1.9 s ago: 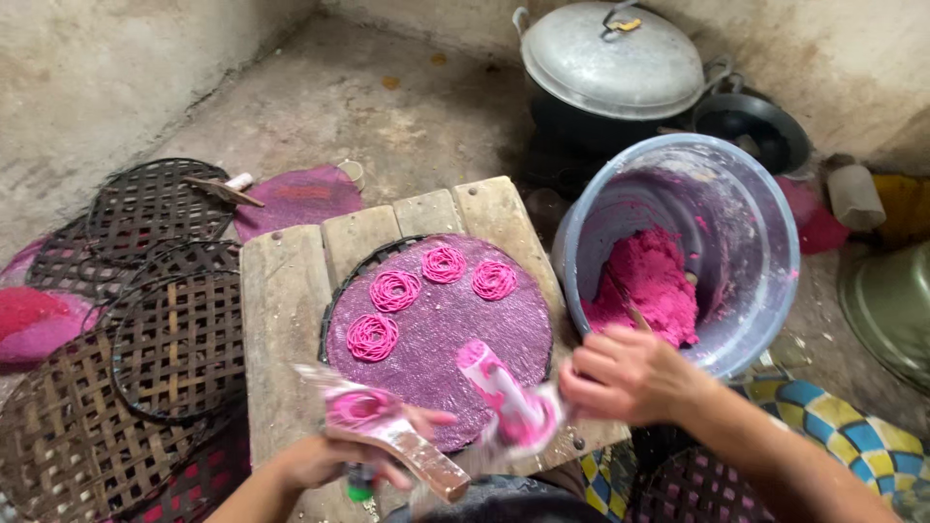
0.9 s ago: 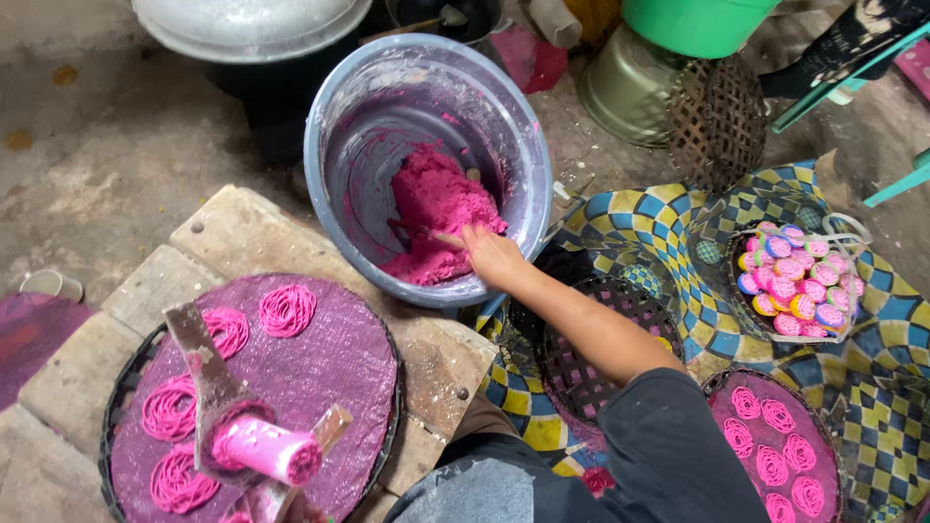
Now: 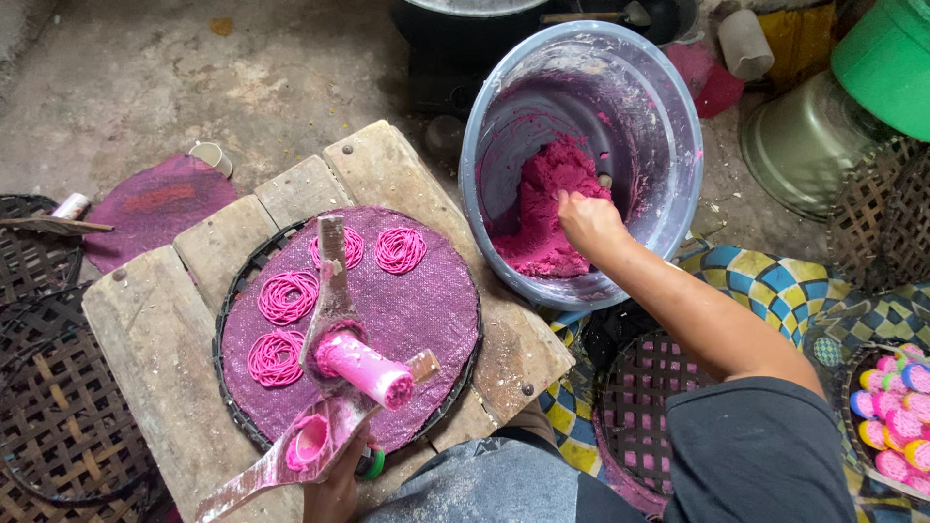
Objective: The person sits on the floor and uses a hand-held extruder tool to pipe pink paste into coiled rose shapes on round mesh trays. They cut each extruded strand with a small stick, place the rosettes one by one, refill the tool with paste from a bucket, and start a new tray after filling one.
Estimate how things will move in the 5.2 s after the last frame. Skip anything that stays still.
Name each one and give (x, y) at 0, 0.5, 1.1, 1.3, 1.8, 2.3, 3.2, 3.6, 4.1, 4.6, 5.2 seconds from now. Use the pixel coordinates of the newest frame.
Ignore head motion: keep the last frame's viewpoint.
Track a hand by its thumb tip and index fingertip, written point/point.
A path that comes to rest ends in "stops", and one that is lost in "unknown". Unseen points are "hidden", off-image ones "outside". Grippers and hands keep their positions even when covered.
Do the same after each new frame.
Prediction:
wooden hand extruder press: (334, 385) (333, 369) (353, 370) (354, 377) (337, 368) (328, 366) (258, 343) (265, 326) (350, 313) (401, 446) (363, 376)
wooden spatula stick: (561, 200) (557, 259) (438, 328) (471, 310) (449, 332) (440, 342) (311, 377) (351, 339) (522, 213) (459, 358) (459, 358)
left hand: (356, 445)/(368, 420) (357, 420)/(356, 408) (388, 372)/(340, 328) (385, 389)/(366, 338) (371, 378)/(345, 338) (353, 377)/(322, 342) (284, 352)/(186, 325) (291, 338)/(170, 323) (364, 380)/(363, 365) (418, 460)/(395, 427) (363, 455)/(342, 362)
right hand: (569, 209)/(565, 192) (586, 268)/(565, 249) (480, 322)/(463, 312) (430, 365)/(409, 347) (420, 372)/(392, 351) (400, 380)/(375, 364) (365, 380)/(321, 355) (399, 348)/(368, 324) (527, 242)/(544, 190) (434, 448)/(386, 401) (439, 360)/(410, 398)

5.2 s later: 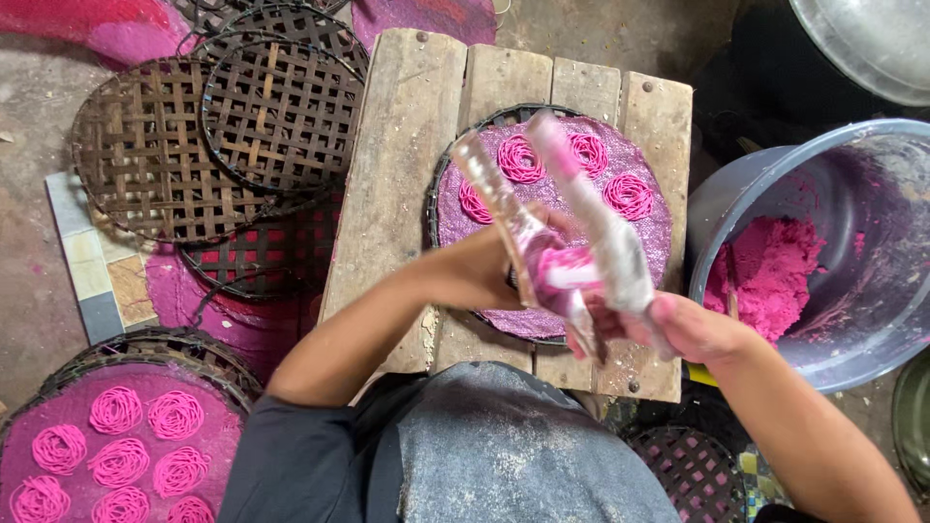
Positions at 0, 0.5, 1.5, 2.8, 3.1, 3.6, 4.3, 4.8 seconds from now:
wooden hand extruder press: (574, 261) (548, 230) (544, 208) (569, 197) (563, 181) (580, 173) (612, 216) (622, 197)
left hand: (529, 315)/(570, 239) (424, 133)/(448, 142) (436, 116)/(478, 122) (453, 93)/(483, 117) (449, 75)/(482, 102) (497, 102)/(543, 129) (528, 111)/(571, 129) (534, 89)/(552, 118)
right hand: (656, 301)/(575, 308) (606, 252)/(588, 289) (597, 233)/(582, 246) (614, 211)/(608, 254) (610, 199)/(601, 240) (627, 195)/(609, 206) (666, 232)/(642, 278) (659, 215)/(643, 240)

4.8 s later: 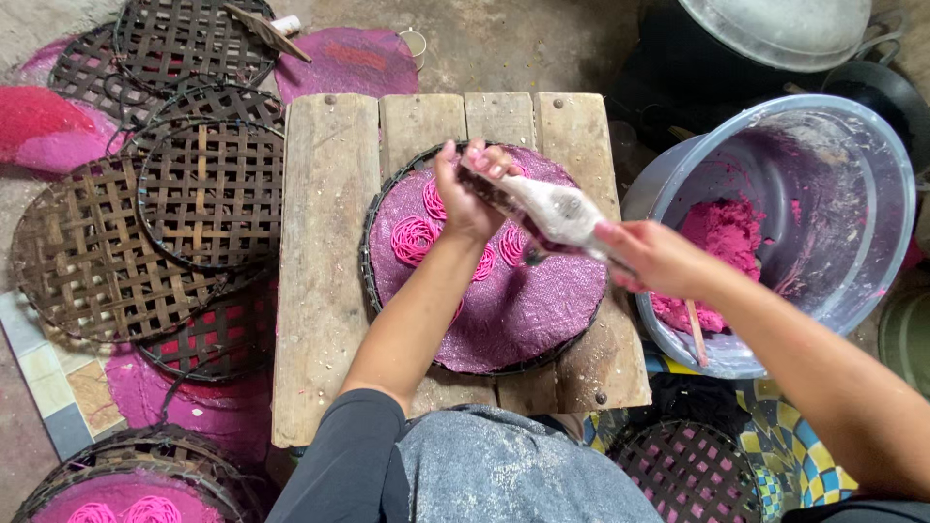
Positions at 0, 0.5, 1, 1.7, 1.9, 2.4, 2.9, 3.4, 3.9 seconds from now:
wooden hand extruder press: (552, 215) (560, 200) (564, 193) (650, 272) (680, 273) (694, 298) (522, 353) (480, 465) (520, 352)
round woven tray with purple mesh liner: (484, 257) (484, 257) (484, 257) (484, 257) (491, 261) (506, 291) stops
left hand: (445, 130)/(468, 154) (455, 125)/(476, 143) (510, 169)/(522, 184) (387, 312)/(357, 284) (392, 294)/(371, 265) (348, 186)/(304, 154) (457, 344)/(456, 294) (449, 431)/(455, 424) (452, 377)/(495, 362)
right hand: (589, 227)/(587, 249) (599, 213)/(601, 219) (609, 214)/(608, 222) (671, 332)/(625, 300) (680, 334)/(630, 300) (694, 363)/(644, 333) (548, 402)/(550, 339) (555, 510)/(561, 463) (673, 351)/(680, 341)

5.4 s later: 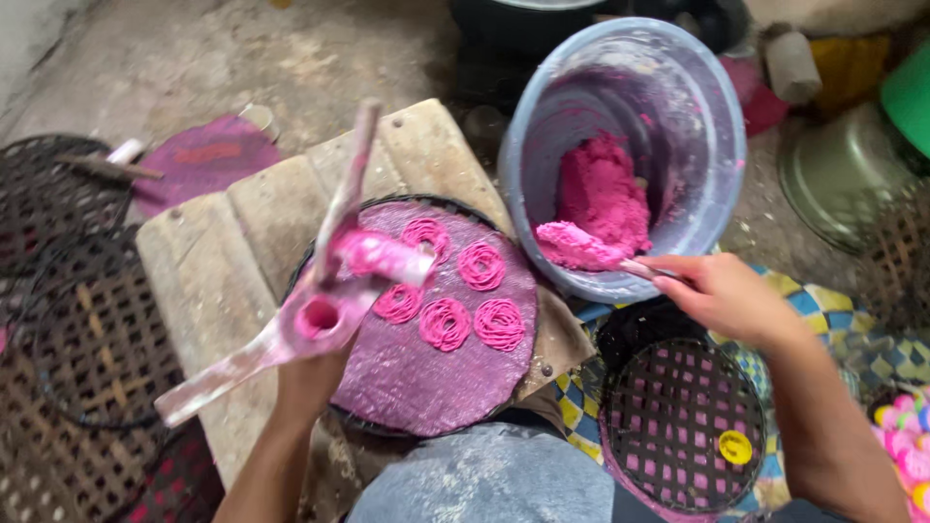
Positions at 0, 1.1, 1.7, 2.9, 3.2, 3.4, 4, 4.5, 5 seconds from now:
wooden hand extruder press: (331, 291) (341, 333) (317, 332) (296, 296) (393, 308) (351, 334) (407, 327) (438, 411) (415, 327)
wooden spatula stick: (628, 266) (209, 455) outside (533, 246) (422, 402) stops
left hand: (357, 317)/(348, 315) (370, 351)/(332, 309) (322, 340)/(286, 309) (332, 336)/(326, 326) (405, 367)/(401, 349) (380, 372)/(355, 349) (420, 377)/(415, 347) (442, 417)/(424, 396) (417, 389)/(413, 337)
right hand: (655, 287)/(639, 266) (416, 342)/(383, 322) (419, 330)/(387, 307) (601, 242)/(595, 211) (460, 351)/(447, 336) (434, 369)/(430, 360) (476, 301)/(483, 233) (489, 435)/(457, 399) (488, 328)/(441, 343)

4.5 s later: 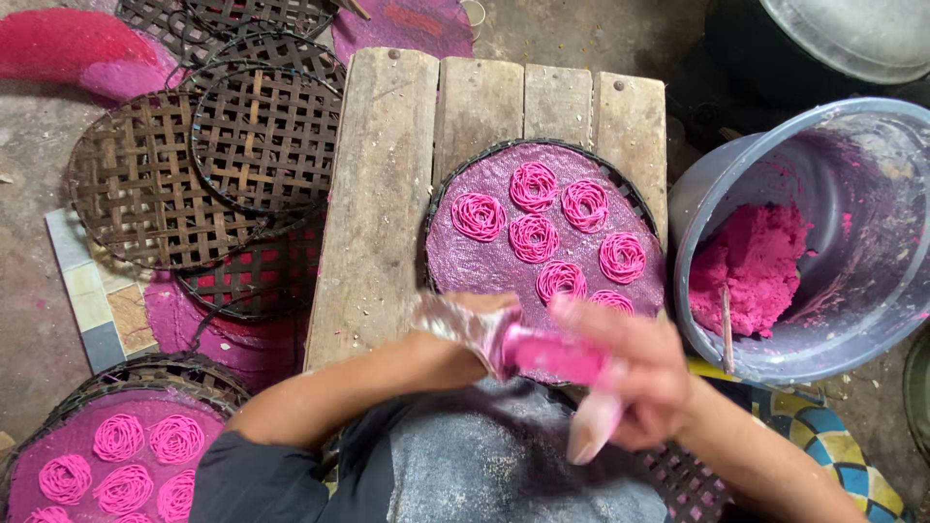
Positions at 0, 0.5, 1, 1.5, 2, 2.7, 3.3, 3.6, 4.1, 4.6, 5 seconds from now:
wooden hand extruder press: (541, 353) (556, 271) (548, 234) (529, 223) (540, 221) (631, 210) (594, 194) (567, 208) (547, 188) (547, 174) (553, 172)
round woven tray with purple mesh liner: (543, 259) (543, 259) (543, 259) (543, 259) (543, 259) (541, 262) (550, 192) stops
left hand: (518, 361)/(513, 334) (525, 324)/(542, 280) (427, 157)/(448, 142) (420, 136)/(436, 140) (440, 143)/(470, 149) (468, 358)/(474, 334) (466, 217)/(475, 172) (423, 98)/(482, 98) (416, 97)/(450, 118) (420, 85)/(457, 96) (487, 153)/(512, 174)
right hand: (596, 400)/(620, 351) (642, 311)/(565, 300) (611, 256)/(588, 282) (577, 253)/(583, 297) (591, 252)/(579, 263) (684, 270)/(617, 255) (653, 237)/(599, 248) (618, 219)/(598, 267) (592, 199)/(597, 248) (593, 187)/(589, 221) (600, 195)/(583, 212)

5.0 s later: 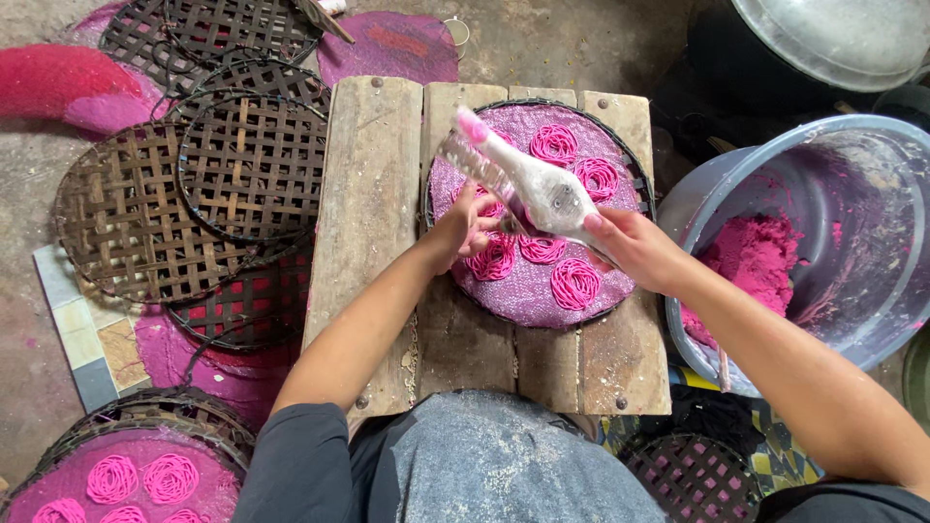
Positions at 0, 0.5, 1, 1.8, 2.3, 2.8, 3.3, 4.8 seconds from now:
wooden hand extruder press: (541, 193) (561, 263) (561, 264) (566, 244) (571, 249) (516, 344) (525, 367) (323, 305)
round pink mesh sheet: hidden hidden hidden hidden hidden outside outside (598, 197)
left hand: (475, 175)/(501, 193) (438, 168)/(491, 174) (458, 176)/(482, 199) (500, 185)/(538, 219) (507, 298)/(518, 247) (541, 394)/(556, 379) (546, 387)/(552, 383) (370, 325)/(369, 314)
right hand: (588, 216)/(572, 232) (616, 268)/(608, 324) (608, 277)/(605, 313) (618, 268)/(603, 279) (604, 302)/(590, 288) (779, 439)/(772, 422) (591, 473)/(629, 468) (552, 186)/(561, 183)

